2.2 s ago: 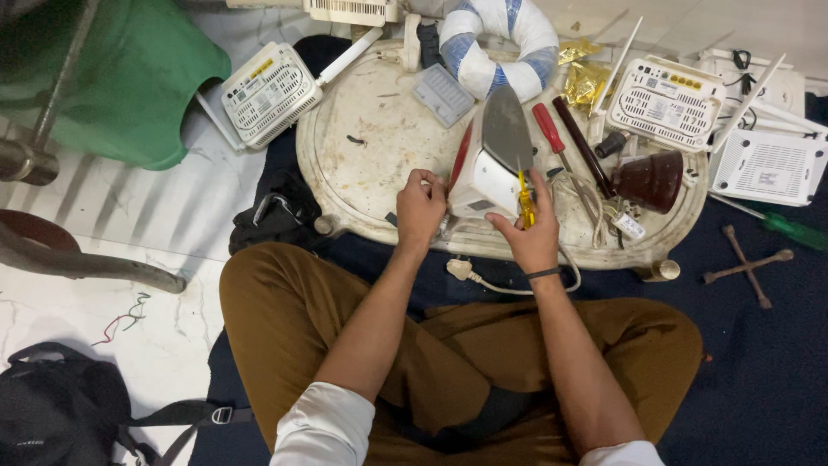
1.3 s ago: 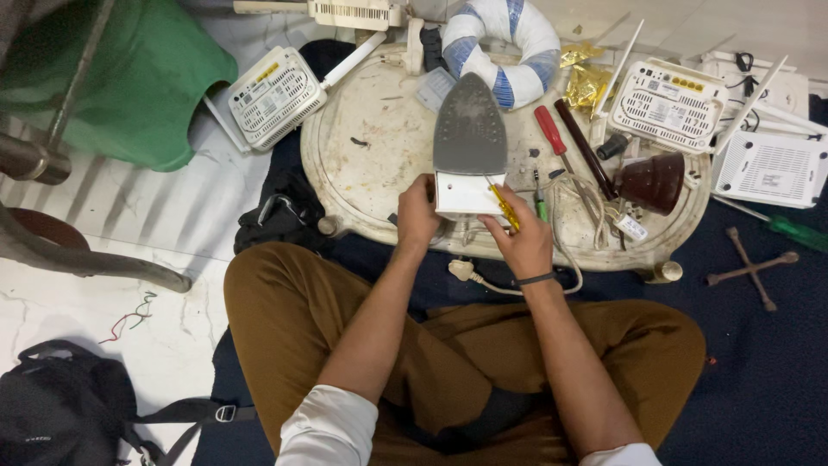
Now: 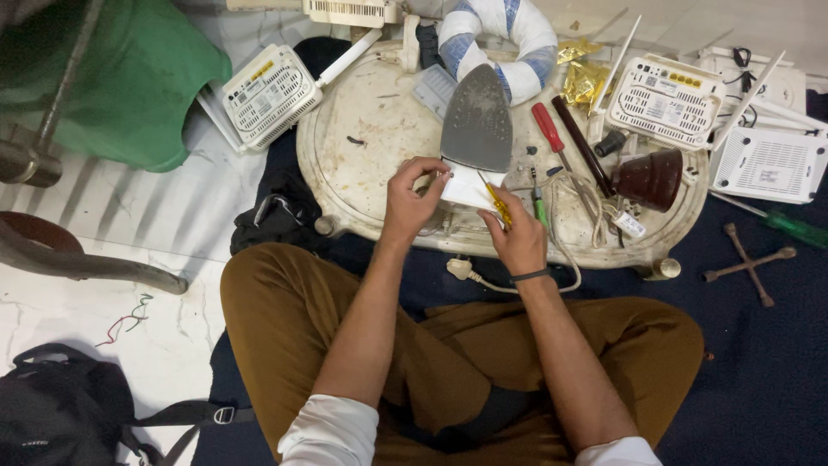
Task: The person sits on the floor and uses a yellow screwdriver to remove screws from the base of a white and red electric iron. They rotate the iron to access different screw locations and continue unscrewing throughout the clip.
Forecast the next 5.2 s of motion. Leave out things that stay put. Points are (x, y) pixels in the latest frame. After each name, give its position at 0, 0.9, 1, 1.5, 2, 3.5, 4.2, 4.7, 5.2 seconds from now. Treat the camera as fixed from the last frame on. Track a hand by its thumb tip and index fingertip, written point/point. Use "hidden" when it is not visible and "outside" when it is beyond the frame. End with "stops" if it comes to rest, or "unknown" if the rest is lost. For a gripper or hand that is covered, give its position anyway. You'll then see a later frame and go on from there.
left hand: (445, 176)/(445, 169) (442, 180)/(442, 172) (443, 179)/(441, 170) (441, 182)/(443, 173) (440, 181)/(442, 173) (442, 176)/(427, 157) (443, 177)/(452, 165) stops

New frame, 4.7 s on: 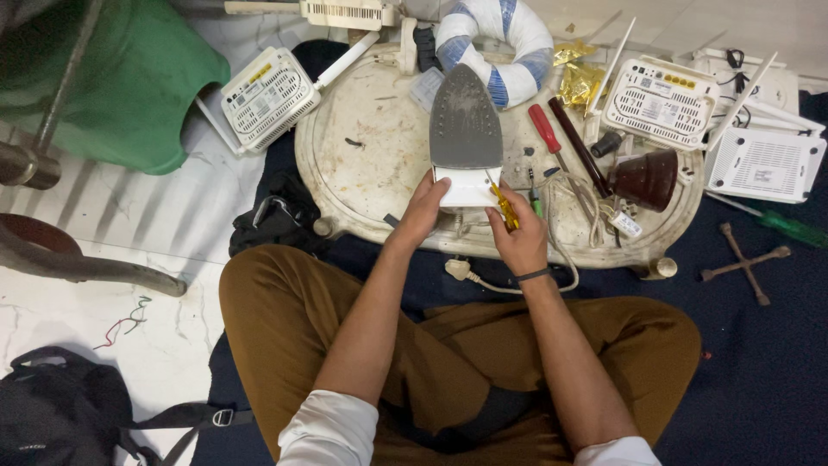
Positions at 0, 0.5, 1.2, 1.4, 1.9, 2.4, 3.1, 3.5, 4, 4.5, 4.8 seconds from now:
white and red electric iron: (466, 136) (467, 136) (467, 136) (469, 135) (473, 136) (483, 139) stops
yellow screwdriver: (503, 203) (505, 203) (501, 201) (504, 194) (509, 195) (513, 160) (505, 172) (505, 172) (498, 168) (501, 172) (495, 178)
left hand: (445, 180)/(452, 165) (444, 187)/(451, 163) (444, 189)/(449, 162) (446, 190)/(448, 161) (449, 192)/(453, 160) (457, 194)/(458, 158) stops
right hand: (490, 211)/(499, 187) (489, 210)/(502, 185) (498, 205)/(504, 196) (499, 205)/(506, 190) (504, 202)/(519, 182) (517, 164)/(530, 135) (506, 175)/(519, 147) (505, 176)/(518, 148) (504, 171)/(506, 140) (503, 172)/(517, 159) (487, 181)/(498, 150)

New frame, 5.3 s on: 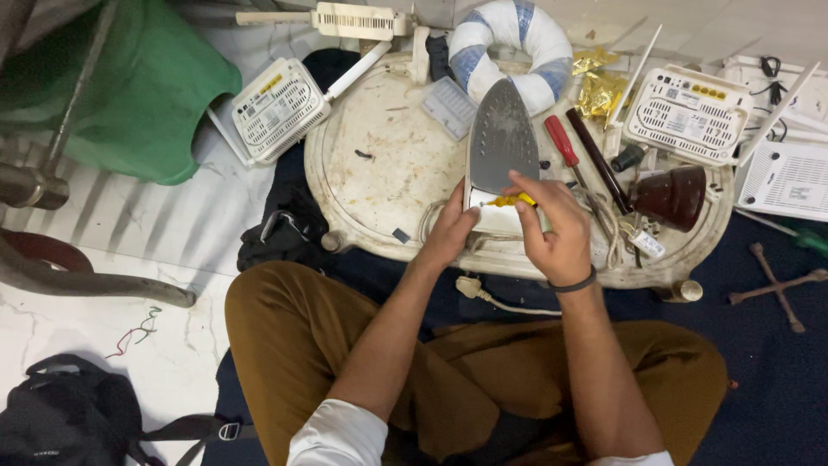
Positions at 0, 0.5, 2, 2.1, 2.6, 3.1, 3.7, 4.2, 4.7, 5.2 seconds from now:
yellow screwdriver: (511, 201) (518, 205) (517, 201) (515, 200) (521, 194) stops
right hand: (519, 200)/(514, 170) (514, 199)/(529, 195) (505, 199)/(527, 157) (505, 200)/(516, 164) (518, 195)/(535, 160) (533, 204)/(531, 175) (521, 198)/(545, 190) (532, 198)/(528, 174) (528, 190)/(540, 172) (523, 199)/(543, 194)

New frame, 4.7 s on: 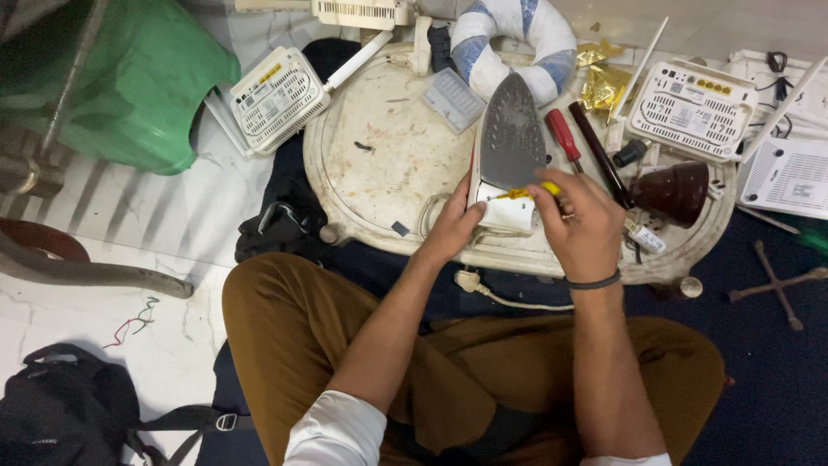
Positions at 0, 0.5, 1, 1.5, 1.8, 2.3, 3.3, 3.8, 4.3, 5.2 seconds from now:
right hand: (530, 188)/(542, 170) (525, 197)/(545, 193) (529, 189)/(535, 166) (529, 204)/(529, 185) (517, 195)/(539, 201) (503, 214)/(509, 203) (510, 201)/(512, 182) (507, 199)/(516, 187) (508, 202)/(514, 184) (509, 203)/(506, 177)

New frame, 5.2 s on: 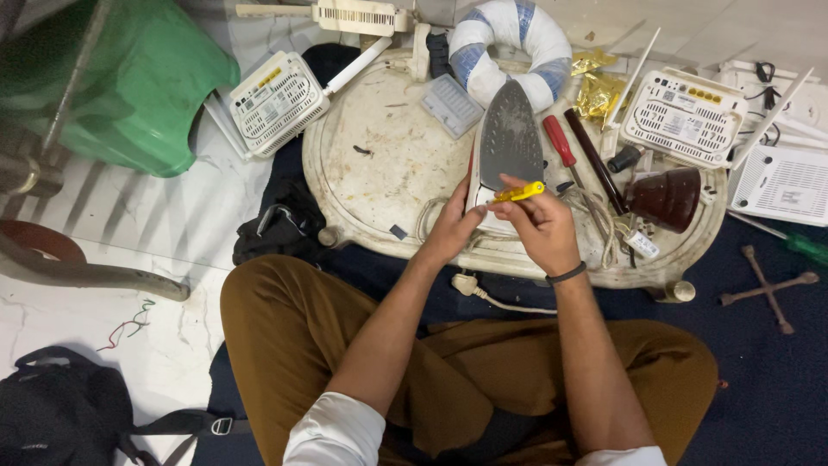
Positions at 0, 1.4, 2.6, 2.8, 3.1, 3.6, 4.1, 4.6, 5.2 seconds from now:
white and red electric iron: (507, 155) (506, 157) (509, 158) (508, 159) (508, 161) (502, 161) (486, 159) stops
yellow screwdriver: (517, 194) (519, 207) (510, 204) (504, 207) (505, 208) (542, 193) (528, 198) stops
left hand: (481, 208)/(475, 170) (481, 210)/(475, 174) (485, 208)/(477, 175) (483, 209)/(478, 176) (483, 210)/(479, 178) (473, 211)/(474, 176) (456, 207)/(465, 186) stops
right hand: (506, 206)/(503, 181) (495, 209)/(512, 206) (500, 210)/(510, 208) (498, 211)/(500, 199) (498, 212)/(501, 200) (526, 200)/(547, 175) (503, 211)/(509, 204) (503, 211)/(503, 212) (505, 210)/(504, 212)

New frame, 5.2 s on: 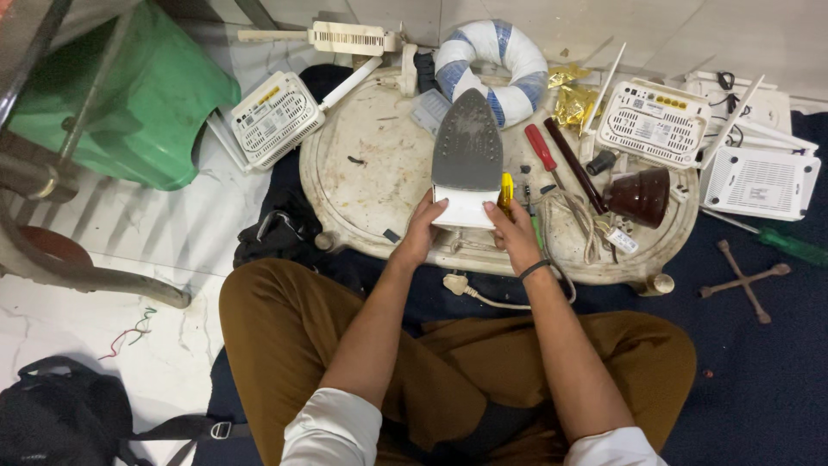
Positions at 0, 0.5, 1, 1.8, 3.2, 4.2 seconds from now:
white and red electric iron: (467, 158) (469, 157) (467, 159) (464, 157) (484, 156) (483, 158)
yellow screwdriver: (506, 193) (508, 194) (510, 193) (505, 195) (523, 185) (527, 186)
left hand: (443, 200)/(452, 183) (427, 185)/(446, 182) (426, 184)/(446, 180) (424, 187)/(449, 186) (479, 225)/(459, 172) (478, 225)/(451, 172)
right hand: (488, 204)/(487, 207) (486, 208)/(489, 204) (489, 211)/(490, 206) (482, 211)/(487, 212) (508, 193)/(501, 195) (504, 197)/(509, 199)

